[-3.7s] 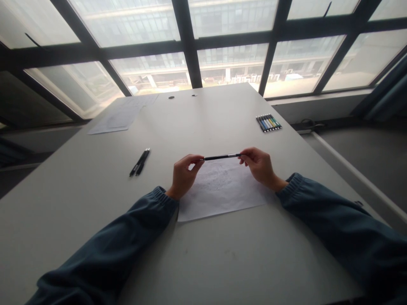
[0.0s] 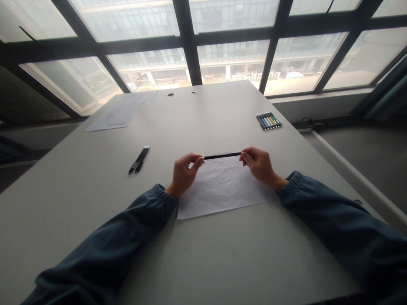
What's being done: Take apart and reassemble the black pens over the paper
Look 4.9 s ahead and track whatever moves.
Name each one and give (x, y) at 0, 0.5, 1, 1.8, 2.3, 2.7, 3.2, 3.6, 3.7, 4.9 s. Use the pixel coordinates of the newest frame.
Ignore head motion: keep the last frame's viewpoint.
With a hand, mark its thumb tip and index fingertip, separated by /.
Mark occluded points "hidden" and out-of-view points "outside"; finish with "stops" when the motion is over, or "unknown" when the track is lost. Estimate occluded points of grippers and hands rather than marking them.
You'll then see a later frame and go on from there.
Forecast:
black pen barrel: (223, 155) (223, 155) (223, 155) (222, 157) (222, 158) (223, 157) (219, 149) (217, 148) (216, 148) (216, 153)
left hand: (204, 159)/(203, 161) (204, 159)/(203, 162) (204, 159)/(204, 164) (203, 159)/(204, 166) (203, 159)/(203, 167) (205, 160)/(205, 167) (202, 154)/(202, 159) (201, 151)/(200, 156) (200, 150)/(199, 155) (196, 150)/(201, 167)
right hand: (242, 153)/(241, 157) (241, 153)/(241, 158) (242, 152)/(242, 159) (242, 152)/(242, 161) (242, 152)/(242, 162) (243, 150)/(243, 159) (236, 143)/(236, 148) (234, 142)/(233, 147) stops

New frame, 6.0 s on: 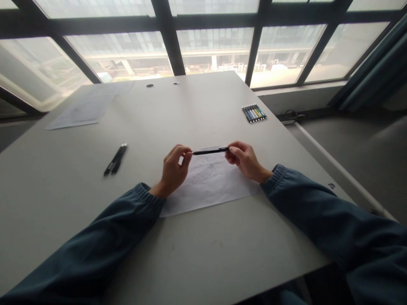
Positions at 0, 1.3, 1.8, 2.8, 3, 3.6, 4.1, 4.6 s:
black pen barrel: (211, 152) (211, 154) (209, 157) (213, 154) (213, 155) (213, 155) (227, 139) (212, 150)
thin ink refill: hidden hidden hidden hidden hidden hidden (191, 148) (196, 156)
left hand: (192, 153)/(192, 156) (196, 160)/(194, 159) (192, 159)/(189, 173) (200, 161)/(199, 153) (201, 163)/(201, 157) (195, 158)/(196, 158) (183, 151)/(184, 153) (194, 159)/(194, 159)
right hand: (230, 148)/(230, 150) (226, 151)/(225, 150) (222, 155)/(219, 153) (225, 152)/(223, 151) (225, 151)/(222, 152) (222, 157)/(221, 153) (236, 140)/(234, 138) (220, 150)/(218, 149)

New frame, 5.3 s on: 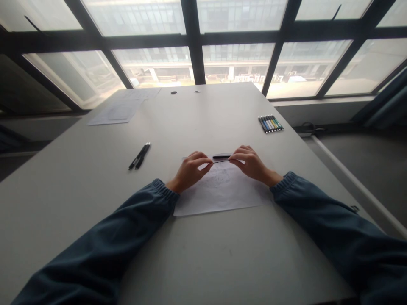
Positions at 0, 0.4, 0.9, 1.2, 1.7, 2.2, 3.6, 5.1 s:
left hand: (212, 165)/(214, 164) (210, 166)/(211, 166) (206, 162)/(211, 158) (205, 160)/(204, 158) (205, 160)/(206, 160) (206, 161)/(209, 159) (210, 166)/(210, 167) (211, 165)/(211, 166)
right hand: (229, 161)/(228, 164) (236, 162)/(235, 165) (234, 163)/(234, 164) (237, 155)/(238, 161) (240, 152)/(241, 158) (240, 152)/(240, 158) (234, 163)/(234, 167) (231, 164)/(231, 167)

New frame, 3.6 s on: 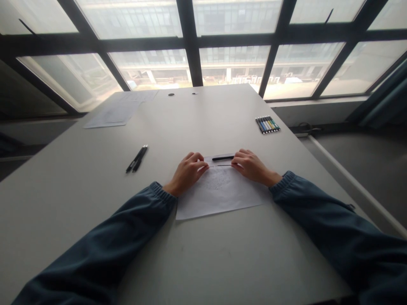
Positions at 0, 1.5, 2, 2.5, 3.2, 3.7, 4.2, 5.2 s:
left hand: (208, 167)/(208, 169) (209, 166)/(209, 167) (210, 168)/(211, 168) (204, 159)/(208, 153) (204, 163)/(206, 161) (206, 160)/(207, 159) (209, 163)/(209, 161) (212, 168)/(217, 165)

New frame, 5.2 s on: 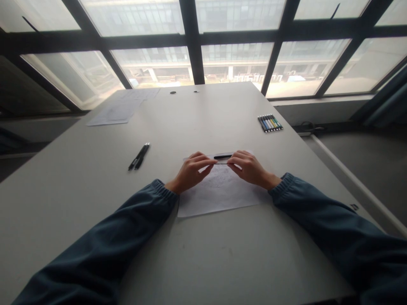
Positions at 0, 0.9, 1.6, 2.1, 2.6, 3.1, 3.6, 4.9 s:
black pen barrel: (223, 156) (226, 156) (228, 157) (239, 146) (235, 149) (226, 156) (224, 158) (223, 160)
thin ink refill: (221, 164) (222, 166) (219, 161) (207, 148) (211, 152) (210, 157) hidden hidden
left hand: (213, 167)/(218, 164) (214, 168)/(215, 168) (211, 163)/(212, 163) (199, 152)/(200, 153) (202, 154)/(203, 154) (207, 158)/(208, 159) (211, 162)/(211, 159) (208, 159)/(204, 169)
right hand: (229, 164)/(229, 168) (235, 155)/(230, 153) (235, 157)/(234, 158) (243, 148)/(241, 149) (240, 150)/(239, 150) (233, 157)/(233, 158) (232, 159)/(230, 160) (231, 161)/(230, 161)

